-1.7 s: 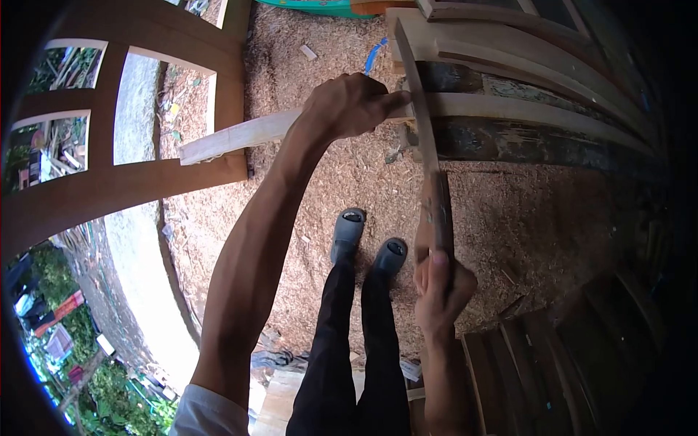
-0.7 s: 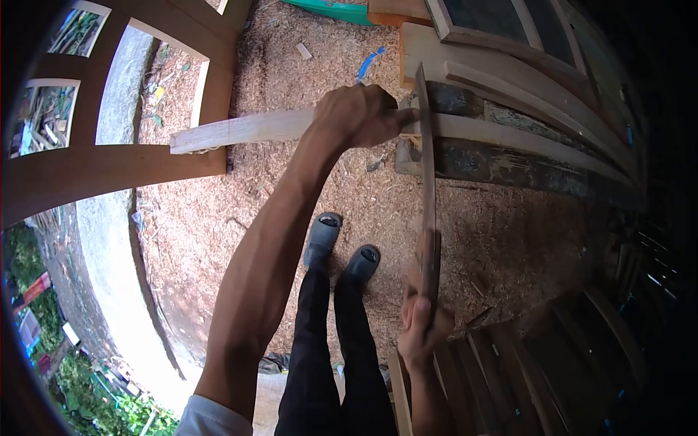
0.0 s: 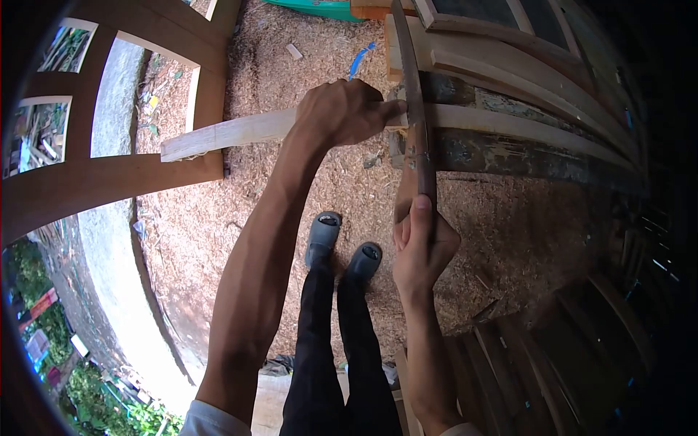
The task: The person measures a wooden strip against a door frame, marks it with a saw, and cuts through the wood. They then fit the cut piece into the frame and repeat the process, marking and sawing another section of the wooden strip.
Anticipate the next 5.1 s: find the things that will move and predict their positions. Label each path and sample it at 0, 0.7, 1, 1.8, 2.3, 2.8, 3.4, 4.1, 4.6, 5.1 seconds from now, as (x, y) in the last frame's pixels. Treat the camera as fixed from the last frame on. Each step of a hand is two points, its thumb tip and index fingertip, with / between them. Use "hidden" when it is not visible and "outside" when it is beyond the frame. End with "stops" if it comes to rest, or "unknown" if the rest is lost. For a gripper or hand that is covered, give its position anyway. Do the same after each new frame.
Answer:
hand saw with wooden handle: (418, 120) (420, 220) (416, 138) (417, 122) (424, 124) (427, 134) (425, 209) (422, 151) (415, 152) (424, 134)
left hand: (404, 102)/(368, 123) (381, 80)/(364, 96) (380, 85)/(364, 98) (379, 86)/(365, 98) (372, 100)/(360, 102) (382, 137)/(385, 105) (382, 133)/(382, 102) (381, 132)/(387, 104) (384, 130)/(375, 103) (387, 131)/(384, 100)
right hand: (421, 213)/(403, 248) (414, 317)/(399, 331) (417, 221)/(405, 258) (427, 193)/(414, 237) (431, 211)/(419, 256) (427, 205)/(414, 249) (424, 312)/(410, 334) (427, 237)/(410, 272) (417, 243)/(404, 271) (444, 230)/(429, 275)

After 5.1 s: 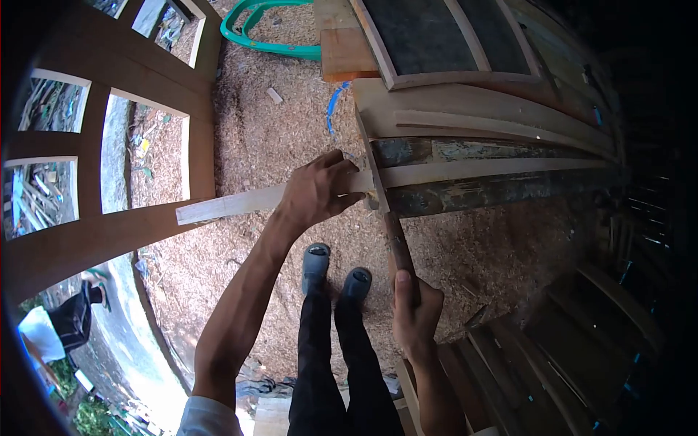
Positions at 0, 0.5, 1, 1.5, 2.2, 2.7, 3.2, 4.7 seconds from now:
hand saw with wooden handle: (384, 202) (389, 253) (388, 250) (382, 222) (378, 213) (375, 192) (381, 192) (393, 251)
right hand: (401, 272)/(395, 301) (397, 324)/(386, 335) (396, 325)/(391, 343) (394, 293)/(388, 312) (388, 275)/(382, 304) (387, 254)/(382, 284) (379, 258)/(376, 274) (404, 325)/(399, 348)

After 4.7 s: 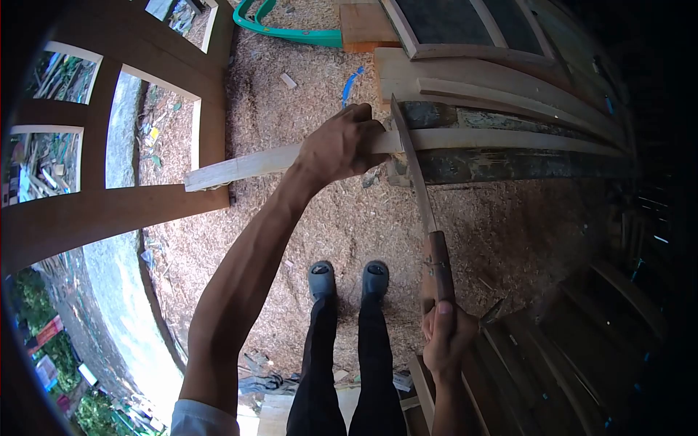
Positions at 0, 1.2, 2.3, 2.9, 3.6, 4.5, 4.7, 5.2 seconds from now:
hand saw with wooden handle: (426, 213) (404, 128) (420, 216) (415, 159) (395, 107) (416, 90) (444, 149) (426, 209)
right hand: (442, 298)/(434, 328) (415, 176)/(407, 209) (431, 295)/(422, 325) (430, 213)/(422, 255) (416, 147)/(406, 189) (440, 95)/(450, 151) (473, 212)/(463, 257) (438, 288)/(426, 311)

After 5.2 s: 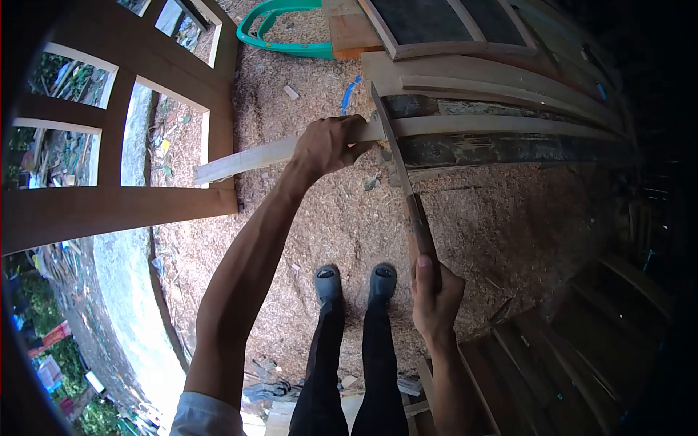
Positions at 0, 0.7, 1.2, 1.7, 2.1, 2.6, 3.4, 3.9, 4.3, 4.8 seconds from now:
hand saw with wooden handle: (406, 183) (394, 167) (395, 156) (392, 159) (390, 158) (393, 159) (409, 152) (418, 157) (419, 161) (420, 154)
long pale wooden strip: (373, 131) (373, 131) (374, 131) (373, 130) (368, 134) (371, 135) (381, 129) (383, 133) (386, 130) (389, 131)
left hand: (370, 147)/(360, 128) (369, 147)/(362, 130) (370, 149)/(364, 130) (365, 147)/(355, 126) (346, 144)/(347, 132) (352, 159)/(345, 150) (373, 134)/(359, 131) (376, 149)/(364, 133) (378, 142)/(369, 132) (380, 126)/(364, 147)
right hand: (423, 256)/(415, 284) (396, 237)/(393, 269) (406, 215)/(406, 248) (393, 220)/(389, 234) (384, 207)/(382, 219) (394, 213)/(394, 227) (430, 214)/(417, 242) (445, 221)/(438, 256) (441, 227)/(434, 259) (438, 217)/(428, 243)

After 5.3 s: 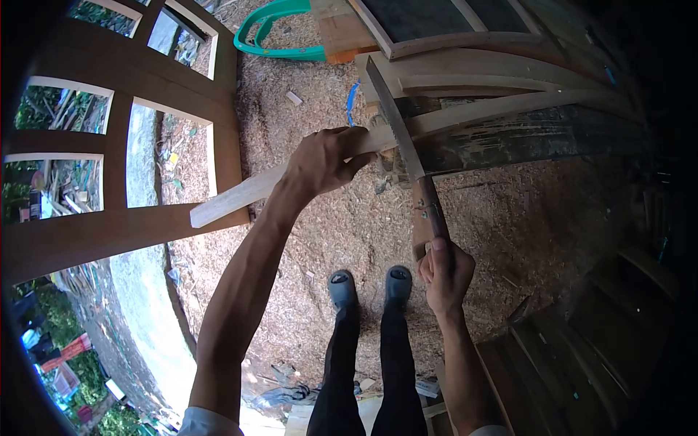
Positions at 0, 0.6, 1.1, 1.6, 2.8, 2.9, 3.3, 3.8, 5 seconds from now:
hand saw with wooden handle: (416, 171) (404, 177) (410, 196) (414, 197) (442, 165) (437, 179) (422, 177) (429, 130) (396, 145)
long pale wooden strip: (378, 138) (379, 143) (376, 141) (378, 139) (394, 135) (391, 135) (385, 136) (385, 135) (378, 136)
left hand: (372, 154)/(363, 132) (372, 139)/(352, 163) (375, 134)/(350, 163) (378, 131)/(350, 164) (379, 150)/(360, 141) (380, 153)/(361, 140) (376, 154)/(363, 138) (376, 153)/(363, 137) (378, 133)/(354, 150)
right hand: (436, 239)/(422, 261) (430, 244)/(425, 272) (435, 268)/(434, 294) (433, 271)/(431, 295) (477, 243)/(455, 277) (465, 245)/(446, 276) (449, 246)/(431, 274) (454, 201)/(438, 231) (423, 202)/(421, 248)

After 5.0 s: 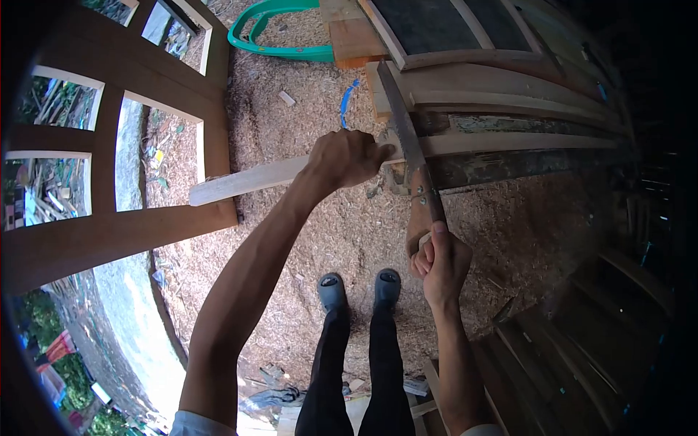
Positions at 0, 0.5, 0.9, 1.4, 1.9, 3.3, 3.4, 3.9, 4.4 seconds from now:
hand saw with wooden handle: (417, 163) (413, 187) (414, 198) (418, 208) (408, 169) (421, 231) (416, 205) (404, 167) (417, 220)
left hand: (394, 148)/(366, 162) (392, 146)/(366, 161) (373, 147)/(377, 150) (389, 148)/(366, 155) (392, 148)/(368, 157) (381, 167)/(379, 142) stops
right hand: (441, 220)/(435, 261) (422, 254)/(416, 284) (423, 264)/(417, 296) (428, 279)/(422, 307) (421, 237)/(416, 269) (427, 285)/(422, 309) (425, 273)/(420, 302) (416, 234)/(412, 266) (425, 292)/(418, 316)

